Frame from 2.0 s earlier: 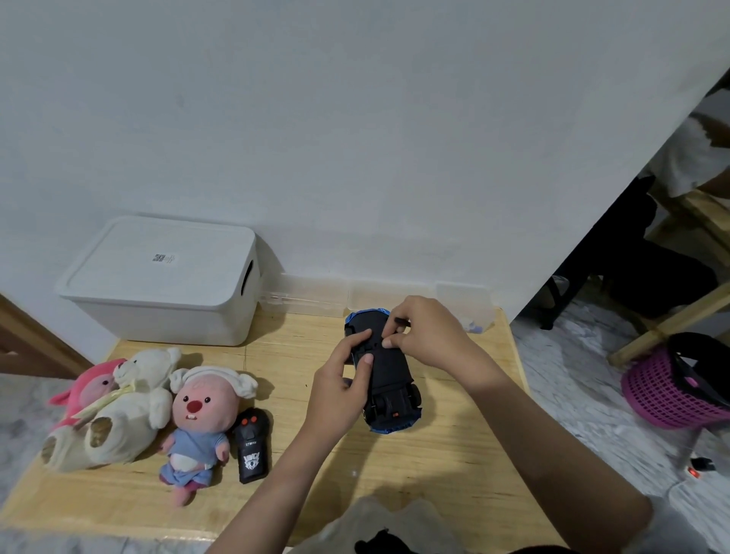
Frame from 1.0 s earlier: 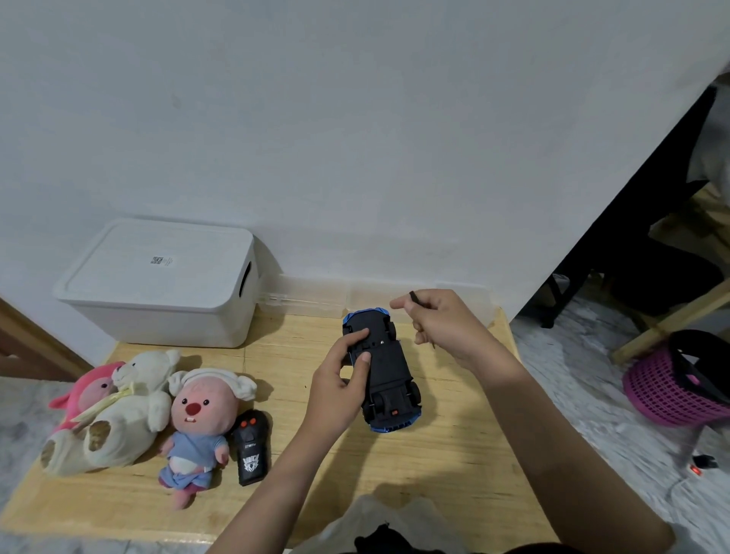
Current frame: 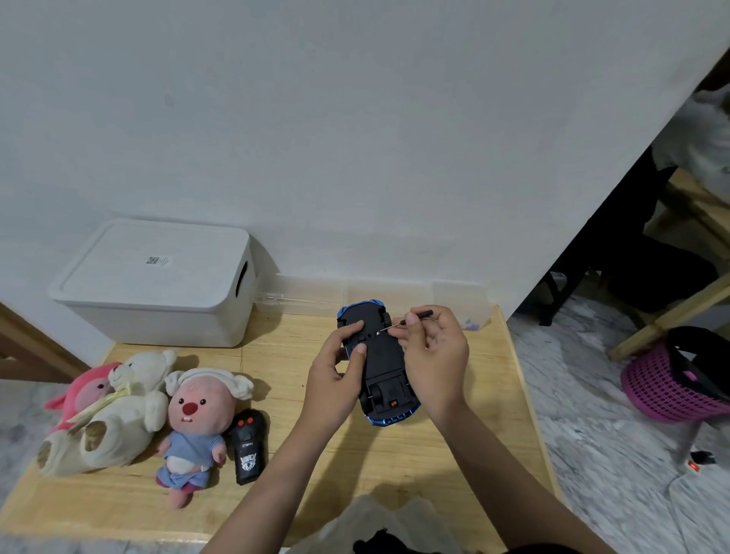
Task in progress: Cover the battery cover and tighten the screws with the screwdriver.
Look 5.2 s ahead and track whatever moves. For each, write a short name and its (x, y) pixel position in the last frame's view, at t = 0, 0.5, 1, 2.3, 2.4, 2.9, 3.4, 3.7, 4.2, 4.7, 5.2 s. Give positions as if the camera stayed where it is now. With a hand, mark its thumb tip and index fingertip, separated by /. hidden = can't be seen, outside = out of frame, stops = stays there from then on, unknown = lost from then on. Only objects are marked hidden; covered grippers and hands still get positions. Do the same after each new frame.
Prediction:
small black screwdriver: (408, 321) (402, 320) (394, 322) (403, 317) (402, 317) (401, 314) (397, 314) (391, 315) (398, 315) stops
right hand: (412, 316)/(410, 316) (399, 317)/(399, 319) (384, 320)/(391, 324) (397, 312)/(402, 315) (395, 313)/(401, 315) (390, 309)/(400, 311) (393, 306)/(400, 290) (401, 305)/(402, 297) (402, 305)/(413, 298) (395, 305)/(408, 296) (404, 304)/(404, 292)

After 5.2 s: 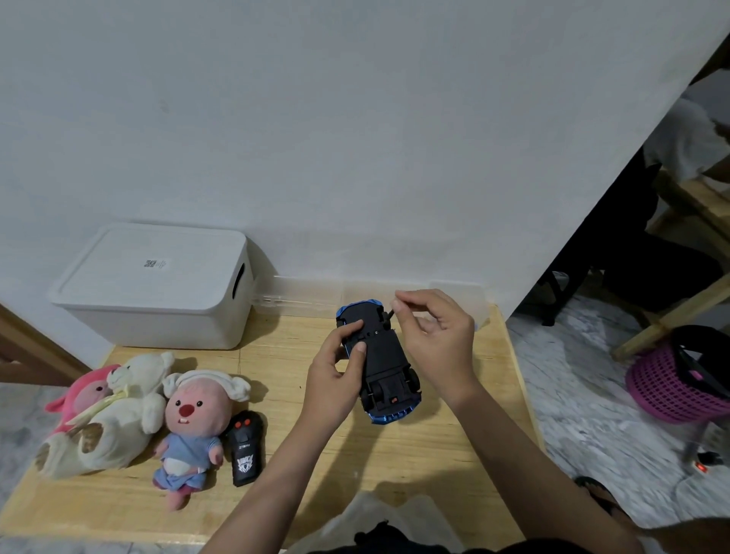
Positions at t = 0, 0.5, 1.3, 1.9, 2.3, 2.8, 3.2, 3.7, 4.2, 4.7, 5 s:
right hand: (396, 304)/(396, 292) (394, 309)/(390, 292) (392, 308)/(388, 293) (387, 304)/(391, 291) (389, 302)/(400, 293) (397, 305)/(406, 288) (400, 308)/(409, 296) (404, 313)/(415, 304) (399, 316)/(408, 307) (380, 308)/(405, 295) (382, 311)/(396, 298)

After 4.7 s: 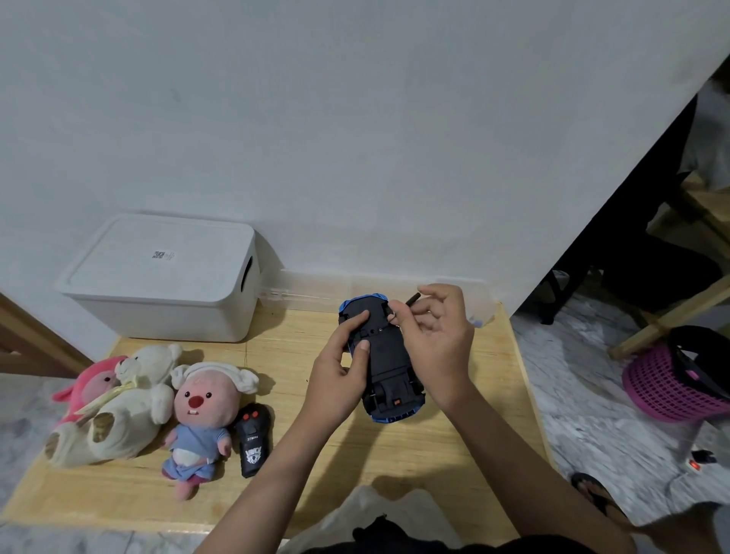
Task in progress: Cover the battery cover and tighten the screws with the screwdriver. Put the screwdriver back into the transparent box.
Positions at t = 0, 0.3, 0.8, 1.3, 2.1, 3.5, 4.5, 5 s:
blue toy car: (382, 359) (380, 355) (381, 355) (374, 351) (383, 359) (359, 377) (360, 387) (360, 387)
small black screwdriver: (403, 308) (399, 307) (398, 307) (393, 309) (416, 315) (421, 355) (323, 284) hidden
left hand: (364, 341)/(370, 314) (363, 339)/(368, 311) (365, 339)/(369, 311) (358, 335)/(360, 307) (367, 340)/(340, 314) (377, 390)/(345, 363) (313, 314)/(282, 286) (282, 294)/(285, 259)
right hand: (393, 302)/(420, 289) (396, 305)/(411, 292) (397, 306)/(410, 295) (393, 302)/(404, 292) (417, 302)/(419, 279) (421, 345)/(433, 340) (329, 303)/(331, 282) (347, 280)/(339, 270)

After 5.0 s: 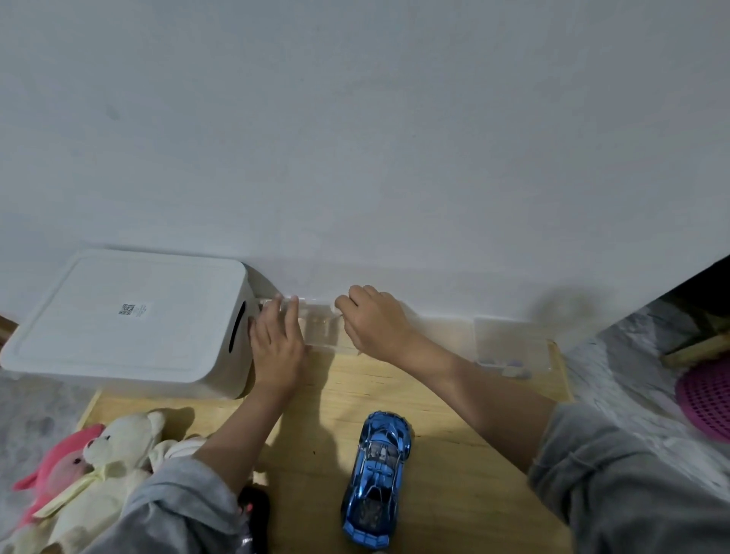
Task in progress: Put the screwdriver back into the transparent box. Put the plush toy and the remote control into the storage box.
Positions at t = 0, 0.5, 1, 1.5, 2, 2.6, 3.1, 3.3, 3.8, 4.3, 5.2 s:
white storage box lid: (128, 313) (128, 313) (128, 313) (128, 313) (128, 313) (128, 313) (130, 312) (115, 298) (268, 351) (520, 540) (536, 535)
left hand: (283, 342)/(287, 299) (285, 353)/(286, 291) (288, 348)/(284, 294) (290, 367)/(295, 344) (295, 354)/(302, 336) (131, 318)/(101, 293) (84, 322)/(52, 326) (58, 311)/(19, 316) (201, 397)/(160, 354) outside/(452, 552) outside/(345, 520)
right hand: (362, 328)/(352, 317) (351, 345)/(334, 334) (322, 336)/(318, 340) (358, 343)/(335, 331) (357, 352)/(333, 342) (216, 340)/(233, 316) (160, 335)/(212, 312) (145, 323)/(206, 293) (295, 390)/(358, 355) outside outside/(408, 538)

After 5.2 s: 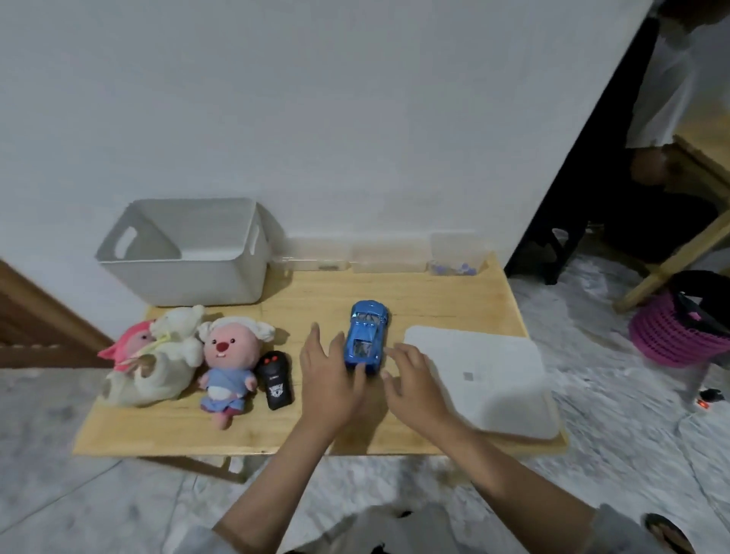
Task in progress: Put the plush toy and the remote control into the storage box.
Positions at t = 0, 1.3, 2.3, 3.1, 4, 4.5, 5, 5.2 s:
white teddy bear: (160, 360) (174, 358) (106, 211) (203, 263) (188, 252) stops
pink plush in blue dress: (229, 366) (219, 358) (170, 183) (233, 260) (235, 249) stops
pink dolphin plush: (128, 344) (128, 344) (128, 344) (128, 344) (137, 334) (143, 329) (114, 234) (109, 208)
black remote control: (275, 379) (275, 379) (275, 379) (275, 379) (275, 379) (273, 369) (203, 254) (191, 220)
left hand: (360, 361)/(340, 334) (186, 334)/(187, 302) (110, 179)/(99, 147) (214, 245)/(215, 227) (161, 318)/(162, 293) (161, 348)/(161, 334) (138, 247)/(122, 209) (135, 217)/(112, 180)
right hand: (385, 372)/(385, 349) (213, 348)/(222, 316) (164, 175)/(168, 132) (224, 243)/(226, 231) (249, 344)/(261, 313) (255, 382)/(273, 345) (193, 265)/(198, 220) (187, 232)/(178, 190)

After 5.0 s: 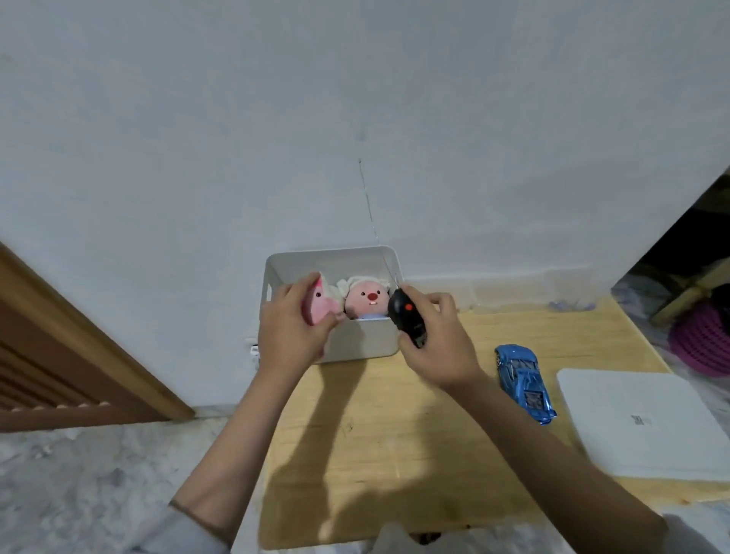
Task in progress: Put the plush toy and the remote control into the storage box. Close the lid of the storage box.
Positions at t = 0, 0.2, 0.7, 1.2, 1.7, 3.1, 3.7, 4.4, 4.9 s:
white storage box lid: (644, 421) (644, 421) (644, 421) (644, 421) (644, 421) (644, 421) (644, 421) (612, 419) (591, 356)
pink dolphin plush: (319, 303) (301, 274) (306, 294) (302, 301) hidden (291, 305) stops
black remote control: (407, 318) (387, 284) (362, 306) (360, 319) (360, 326) (364, 312) stops
left hand: (342, 315)/(317, 274) (326, 281)/(297, 243) (312, 285)/(300, 273) (320, 305)/(299, 287) (304, 304)/(294, 295) (402, 354)/(391, 326) (636, 442)/(604, 398) (660, 473)/(594, 393) (634, 412)/(575, 350)
right hand: (403, 331)/(405, 284) (387, 296)/(378, 253) (369, 307)/(353, 286) (366, 306)/(356, 302) (363, 311)/(355, 312) (428, 355)/(417, 335) (645, 440)/(649, 404) (690, 481)/(686, 399) (652, 414)/(672, 349)

